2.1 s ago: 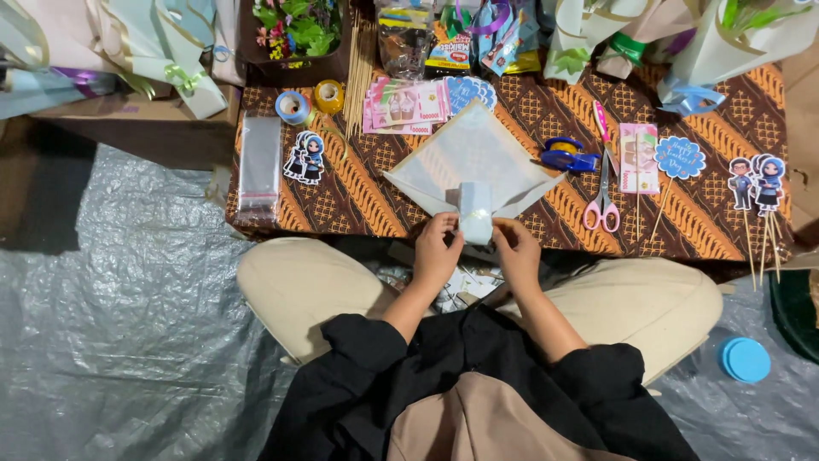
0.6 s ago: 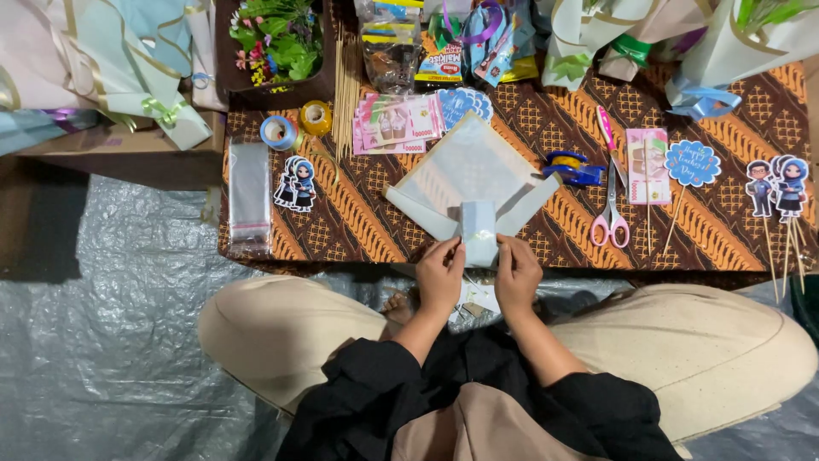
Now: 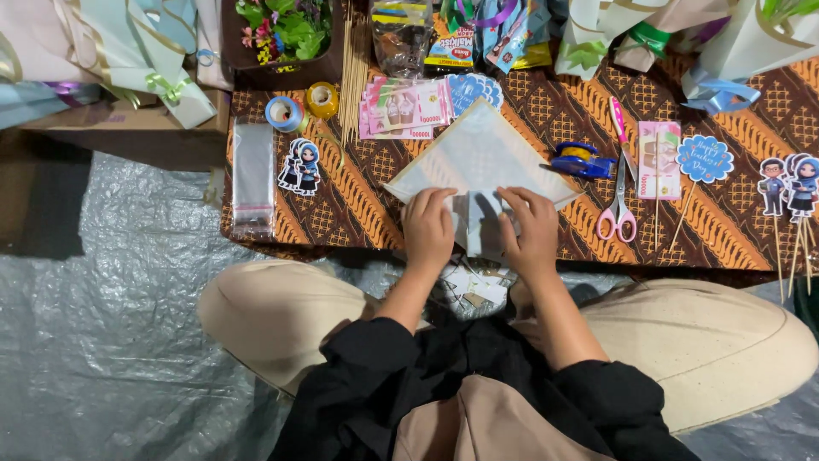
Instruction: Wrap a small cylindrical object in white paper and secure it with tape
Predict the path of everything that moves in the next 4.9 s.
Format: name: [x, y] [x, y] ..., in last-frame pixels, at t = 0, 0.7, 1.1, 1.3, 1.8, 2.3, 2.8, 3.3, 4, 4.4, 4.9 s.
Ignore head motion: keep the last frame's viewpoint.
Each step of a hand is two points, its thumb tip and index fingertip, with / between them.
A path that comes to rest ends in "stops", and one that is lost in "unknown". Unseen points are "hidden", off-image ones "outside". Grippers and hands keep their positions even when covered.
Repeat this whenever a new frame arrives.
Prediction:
left hand: [442, 208]/[454, 193] [456, 196]/[464, 193] [475, 236]/[479, 230] [482, 247]/[485, 236] [498, 255]/[507, 247] [497, 255]/[498, 247] [503, 255]/[500, 247] [503, 247]/[502, 245] stops
right hand: [501, 215]/[499, 189] [481, 219]/[471, 199] [477, 222]/[470, 197] [480, 218]/[483, 182] [525, 225]/[563, 216] [521, 223]/[546, 218] [513, 236]/[517, 226] [515, 233]/[517, 234] [518, 230]/[522, 229] [510, 230]/[513, 233] [511, 229]/[508, 234]

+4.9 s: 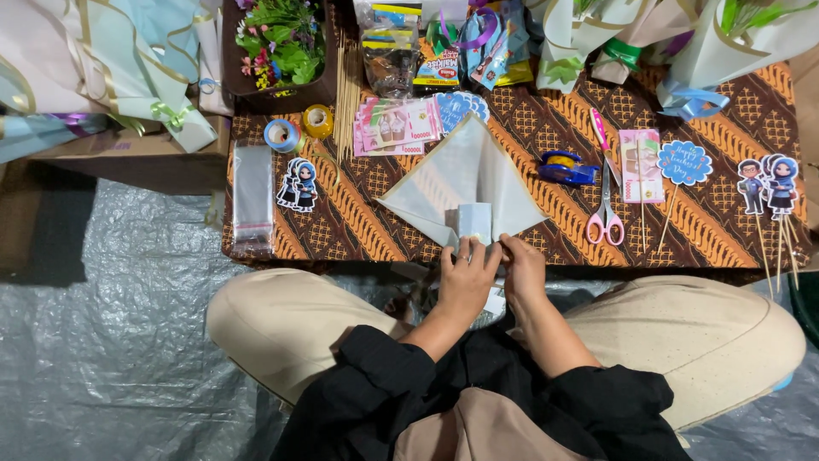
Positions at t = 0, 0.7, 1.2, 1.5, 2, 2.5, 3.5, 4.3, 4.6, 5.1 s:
right hand: [502, 238]/[500, 243] [498, 232]/[497, 239] [492, 231]/[491, 238] [490, 232]/[496, 242] [497, 233]/[500, 242] [531, 216]/[533, 225] [535, 207]/[554, 195] [496, 227]/[502, 227] [495, 236]/[499, 229] [497, 245]/[508, 243]

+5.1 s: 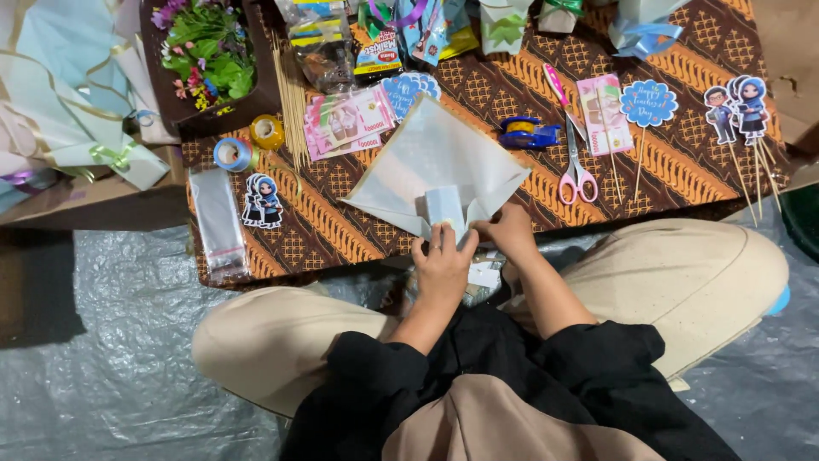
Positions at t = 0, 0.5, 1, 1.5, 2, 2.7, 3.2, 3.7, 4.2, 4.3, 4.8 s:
white gold-edged wrapping paper: [434, 164] [433, 164] [430, 165] [429, 165] [430, 165] [426, 169] [428, 169] [425, 169] [420, 171] stops
right hand: [473, 226]/[485, 221] [470, 232]/[478, 225] [472, 224]/[477, 222] [481, 228]/[480, 219] [477, 228]/[481, 215] [476, 229]/[485, 215] [475, 229]/[481, 218] [474, 229]/[478, 222] [470, 225]/[469, 232] [471, 224]/[469, 232] [467, 227]/[468, 224]

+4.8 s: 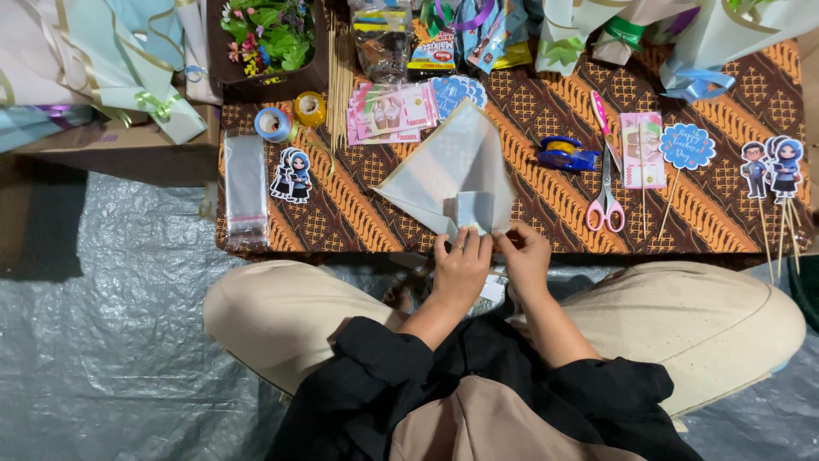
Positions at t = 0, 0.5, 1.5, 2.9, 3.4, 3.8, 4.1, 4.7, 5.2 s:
left hand: [484, 237]/[486, 238] [483, 237]/[484, 236] [491, 248]/[489, 235] [481, 248]/[483, 248] [487, 256]/[486, 240] [487, 255]/[488, 239] [486, 256]/[488, 240] [489, 249]/[489, 239] [480, 252]/[488, 238]
right hand: [494, 233]/[496, 230] [495, 224]/[499, 222] [501, 225]/[506, 228] [488, 201]/[483, 197] [471, 196]/[474, 181] [479, 179]/[483, 177] [483, 183]/[486, 181] [475, 187]/[481, 179] [468, 188]/[468, 170]

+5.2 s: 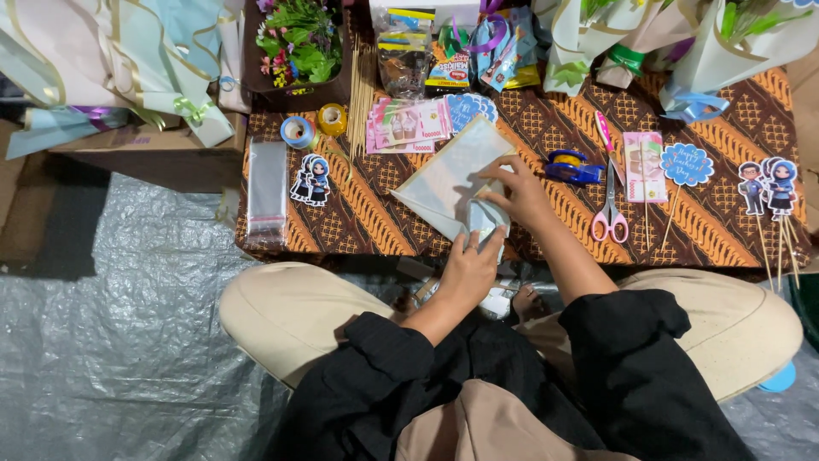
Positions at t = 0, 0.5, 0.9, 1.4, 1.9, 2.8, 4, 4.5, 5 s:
right hand: [479, 193]/[480, 176] [500, 234]/[514, 225] [502, 235]/[506, 233] [507, 237]/[512, 229] [525, 233]/[532, 227] [507, 240]/[514, 228] [514, 239]/[523, 235] [503, 241]/[508, 238] [502, 237]/[509, 233]

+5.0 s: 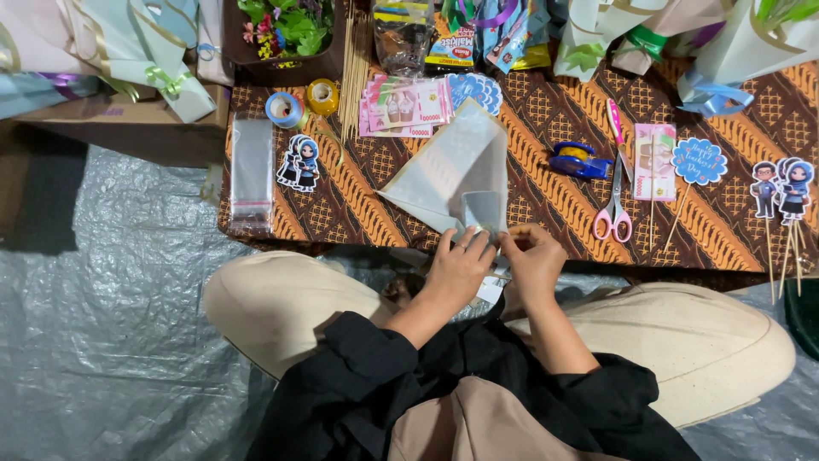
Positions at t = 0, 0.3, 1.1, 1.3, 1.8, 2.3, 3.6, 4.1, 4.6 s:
left hand: [487, 255]/[493, 249] [485, 253]/[493, 248] [482, 262]/[483, 261] [482, 268]/[480, 264] [483, 263]/[493, 249] [489, 254]/[491, 252] [483, 273]/[493, 248] stops
right hand: [501, 235]/[508, 231] [498, 238]/[508, 229] [492, 229]/[499, 228] [492, 228]/[501, 230] [503, 227]/[509, 226] [500, 230]/[503, 222] [490, 227]/[495, 214] [501, 216]/[521, 182] [495, 208]/[525, 177]

